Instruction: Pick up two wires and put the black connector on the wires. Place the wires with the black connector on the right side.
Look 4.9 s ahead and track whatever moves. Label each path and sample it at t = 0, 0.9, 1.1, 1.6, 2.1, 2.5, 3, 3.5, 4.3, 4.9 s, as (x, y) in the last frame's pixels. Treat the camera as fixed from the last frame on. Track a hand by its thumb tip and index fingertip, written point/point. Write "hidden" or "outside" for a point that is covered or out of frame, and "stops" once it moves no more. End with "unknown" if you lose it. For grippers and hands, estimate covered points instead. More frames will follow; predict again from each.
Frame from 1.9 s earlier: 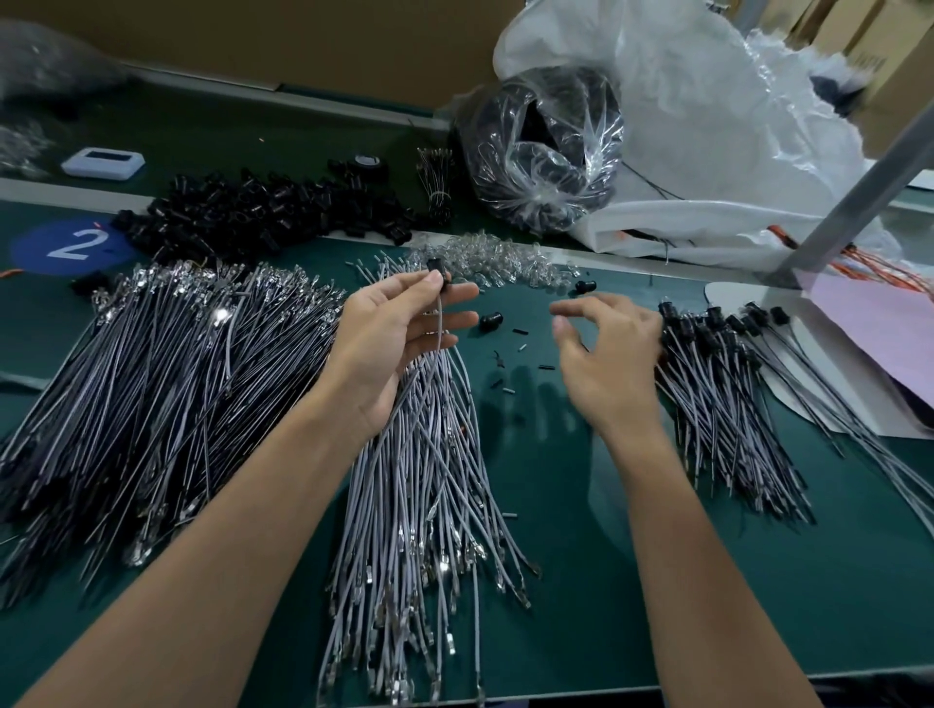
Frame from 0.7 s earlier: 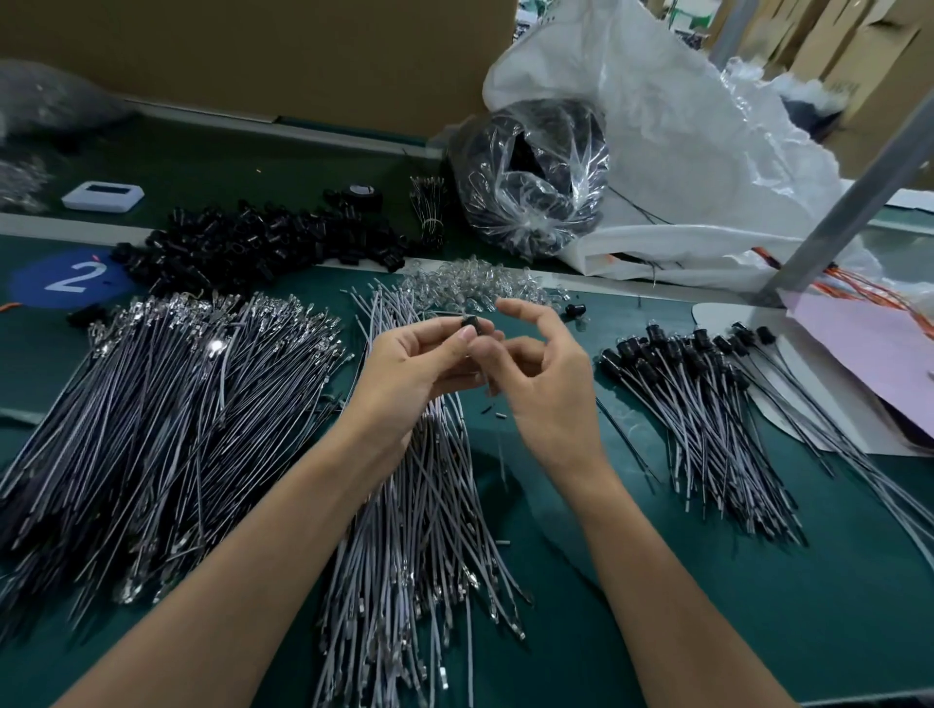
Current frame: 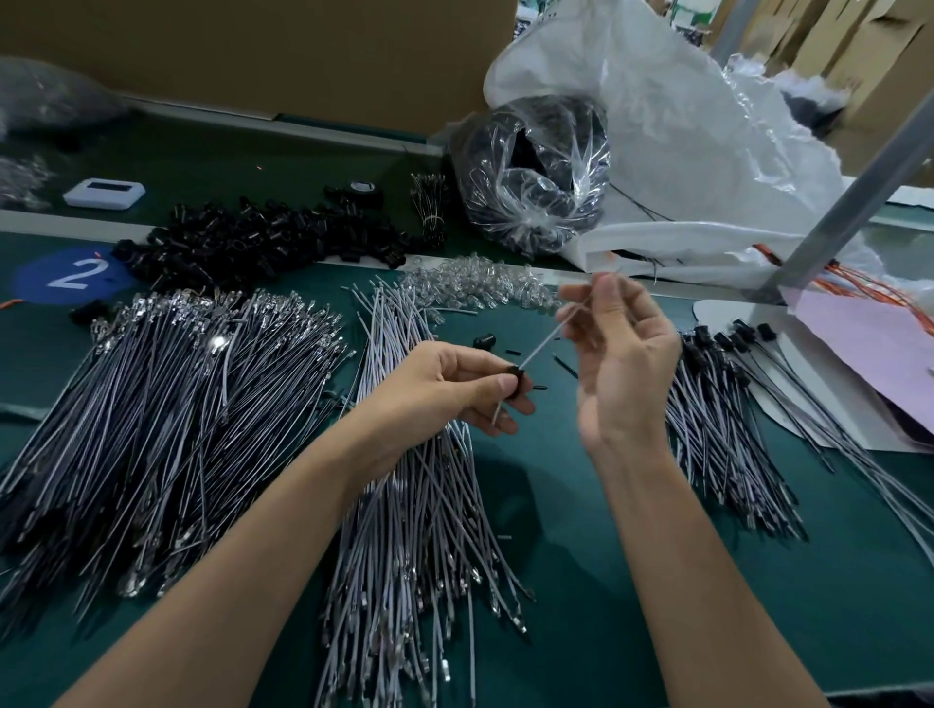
small black connector: (515, 375) (480, 335) (477, 333) (470, 328) (470, 328) (468, 324) (484, 338) stops
gray wire with metal terminal: (546, 342) (591, 396) (601, 371) (656, 262) (642, 264) (664, 197) (567, 264) (578, 255) (565, 248) (568, 265)
black wire with metal terminal: hidden (595, 404) (605, 379) (651, 249) (629, 285) (632, 294) stops
left hand: (511, 385)/(530, 387) (479, 346)/(498, 346) (476, 344)/(495, 345) (472, 340)/(489, 339) (471, 337)/(489, 337) (470, 334)/(487, 333) (490, 362)/(487, 341) (492, 362)/(490, 341) (494, 357)/(489, 339) (487, 350)/(486, 338)
right hand: (596, 281)/(584, 282) (606, 391)/(614, 400) (613, 376)/(614, 383) (665, 252)/(655, 250) (644, 276)/(641, 276) (664, 204)/(663, 198) (579, 241)/(570, 237) (596, 232)/(592, 225) (562, 242)/(561, 234) (501, 306)/(513, 300)

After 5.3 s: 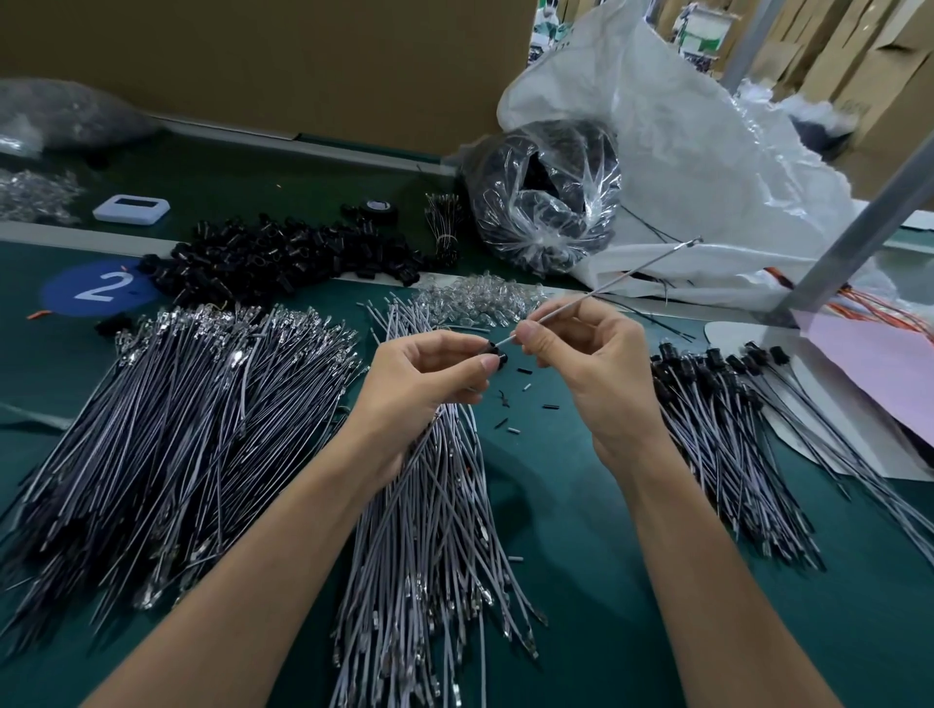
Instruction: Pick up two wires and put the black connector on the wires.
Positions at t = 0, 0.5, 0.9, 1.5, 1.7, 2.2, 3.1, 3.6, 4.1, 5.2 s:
small black connector: (493, 353) (491, 349) (484, 348) (486, 352) (486, 353) (476, 333) (480, 338) (480, 349) (470, 330) (460, 332)
gray wire with metal terminal: (591, 293) (593, 289) (587, 299) (589, 311) (591, 317) (582, 335) (591, 348) (587, 353) (576, 346) (499, 345)
left hand: (495, 366)/(492, 351) (498, 363)/(490, 345) (495, 361)/(489, 344) (497, 362)/(490, 346) (500, 363)/(488, 344) (486, 351)/(477, 321) (497, 358)/(487, 329) (496, 365)/(491, 338) (475, 346)/(467, 324) (474, 345)/(472, 321)
right hand: (514, 327)/(526, 324) (514, 325)/(530, 326) (513, 329)/(524, 325) (501, 340)/(516, 342) (498, 342)/(516, 344) (504, 325)/(523, 336) (496, 336)/(503, 336) (495, 339)/(499, 350) (491, 333)/(489, 333) (499, 343)/(499, 351)

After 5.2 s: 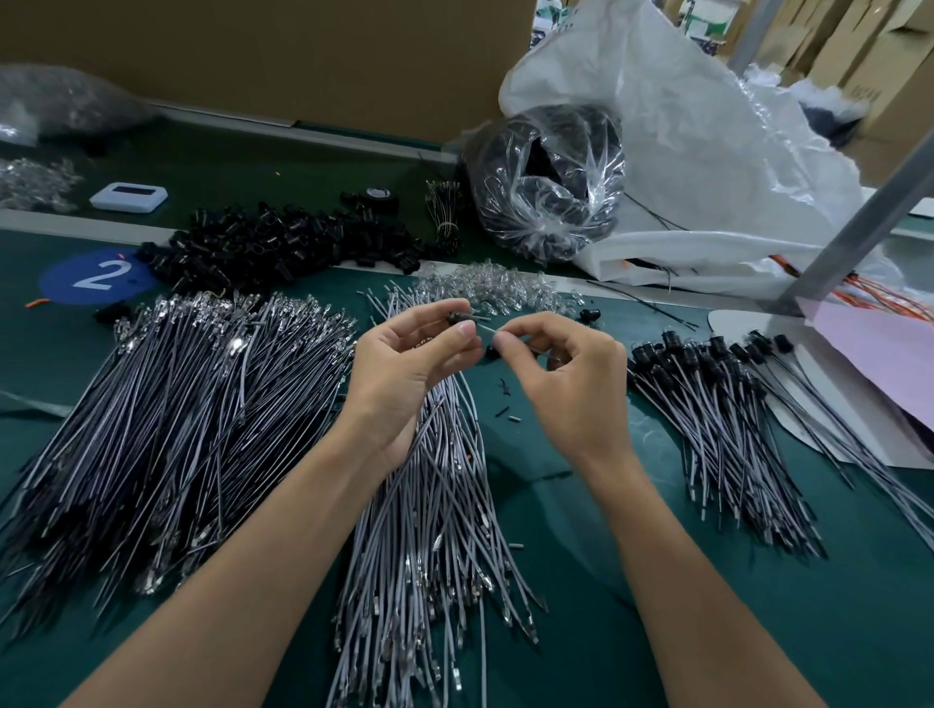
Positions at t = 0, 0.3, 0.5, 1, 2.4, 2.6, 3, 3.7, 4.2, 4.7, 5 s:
small black connector: (460, 320) (457, 315) (461, 315) (465, 318) (485, 343) (483, 342) (481, 340) (480, 344) (485, 349) stops
gray wire with metal terminal: (499, 333) (505, 331) (504, 329) (506, 323) (542, 350) (541, 349) (503, 347) (516, 353) (516, 352) (515, 348) (510, 354)
left hand: (473, 332)/(471, 309) (462, 326)/(464, 304) (465, 328)/(467, 305) (473, 331)/(470, 311) (499, 357)/(494, 329) (496, 355)/(493, 328) (496, 352)/(490, 328) (491, 358)/(488, 334) (495, 364)/(493, 342) (494, 360)/(491, 339) (500, 368)/(500, 347)
right hand: (499, 331)/(499, 339) (508, 331)/(506, 340) (508, 331)/(507, 338) (512, 322)/(512, 335) (509, 338)/(501, 349) (511, 338)/(502, 357) (507, 333)/(498, 362) (510, 352)/(500, 331) (506, 349)/(500, 356) (511, 349)/(509, 351) (511, 346)/(506, 364)

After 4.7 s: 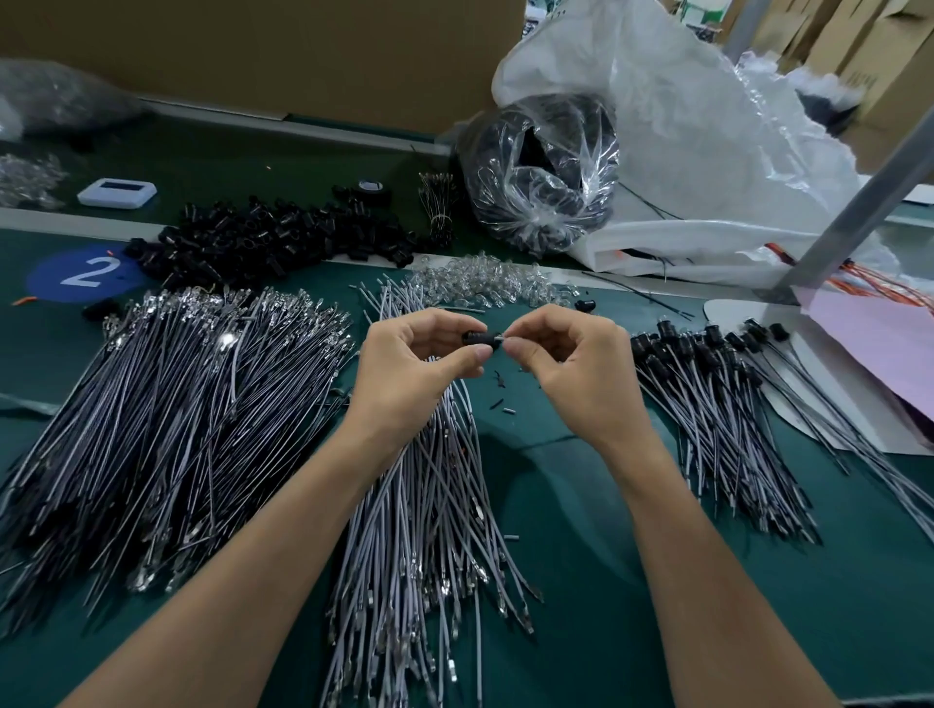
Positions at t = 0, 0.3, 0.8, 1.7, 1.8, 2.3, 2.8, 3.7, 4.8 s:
small black connector: (480, 340) (483, 345) (487, 347) (493, 356) (495, 358) (446, 306) (428, 300) (437, 295) (436, 295)
gray wire with metal terminal: (509, 340) (504, 346) (504, 347) (550, 344) (540, 343) (446, 309) (427, 300) (433, 290) (432, 292)
left hand: (487, 352)/(484, 331) (494, 361)/(494, 339) (494, 361)/(492, 339) (500, 370)/(502, 347) (501, 371)/(501, 350) (451, 320)/(449, 315) (436, 312)/(441, 311) (443, 307)/(448, 302) (445, 311)/(447, 307)
right hand: (505, 341)/(503, 343) (505, 338)/(500, 356) (507, 338)/(504, 353) (520, 343)/(503, 319) (510, 344)/(497, 318) (457, 366)/(470, 352) (485, 341)/(488, 350) (473, 364)/(470, 362) (443, 402)/(491, 398)

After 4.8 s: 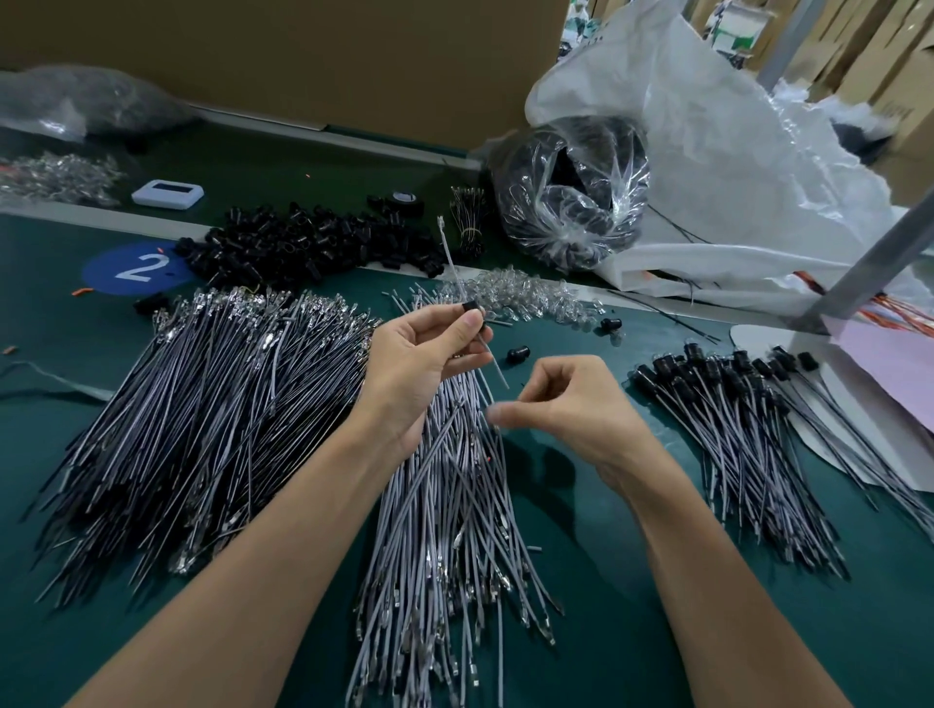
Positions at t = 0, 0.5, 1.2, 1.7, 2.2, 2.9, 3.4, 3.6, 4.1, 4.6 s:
small black connector: (471, 307) (477, 314) (484, 325) (494, 328) (508, 336) (520, 343) (526, 349) (521, 341) (525, 346) (523, 349)
gray wire with metal terminal: (468, 304) (475, 312) (483, 323) (491, 322) (510, 324) (526, 327) (535, 333) (529, 320) (531, 327) (529, 329)
black wire with metal terminal: hidden hidden (542, 223) (556, 286) (668, 253) (648, 271) (628, 272) (615, 251) (607, 248) (593, 239)
right hand: (474, 411)/(520, 409) (308, 353)/(285, 356) (530, 267)/(525, 268) (550, 303)/(549, 282) (659, 250)/(641, 253) (652, 250)/(637, 263) (614, 260)/(600, 274) (552, 287)/(550, 299) (546, 291)/(546, 304) (538, 296)/(537, 311)

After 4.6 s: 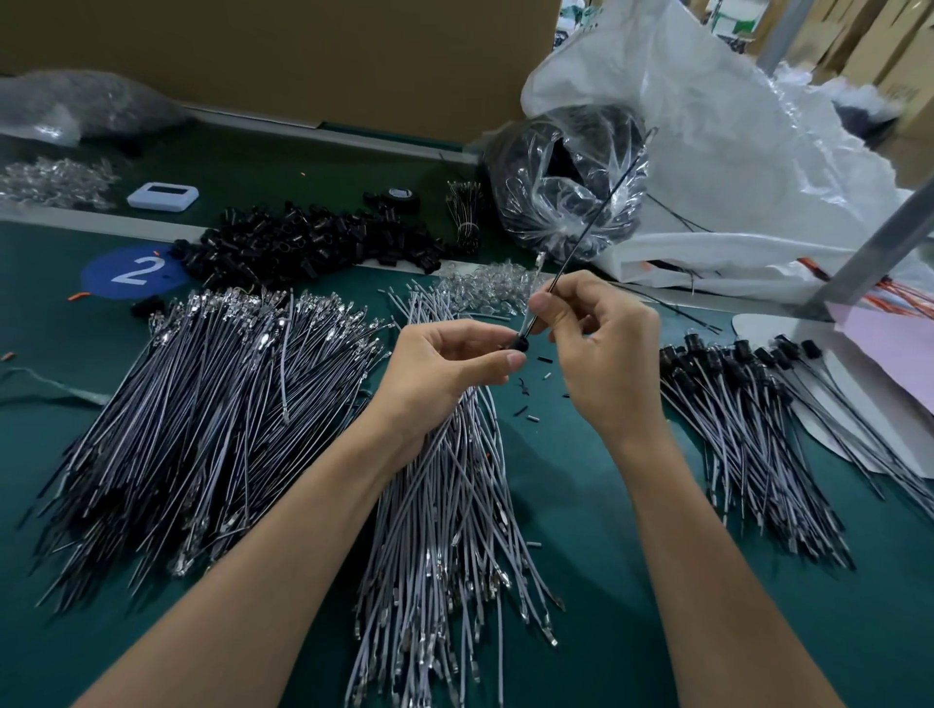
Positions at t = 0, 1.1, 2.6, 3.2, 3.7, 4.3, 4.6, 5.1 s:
small black connector: (518, 345) (520, 337) (510, 314) stops
gray wire with metal terminal: (524, 324) (517, 343) (525, 308) stops
black wire with metal terminal: (587, 231) (598, 258) (608, 298) (611, 295) (615, 296) (616, 287) stops
left hand: (529, 362)/(526, 342) (518, 344)/(523, 337) (500, 325)/(505, 315) (503, 327)/(506, 316) (512, 335)/(512, 320) stops
right hand: (533, 290)/(532, 306) (528, 297)/(531, 322) (544, 293)/(538, 299) (541, 292)/(539, 322) (554, 292)/(549, 326) (554, 283)/(554, 329) stops

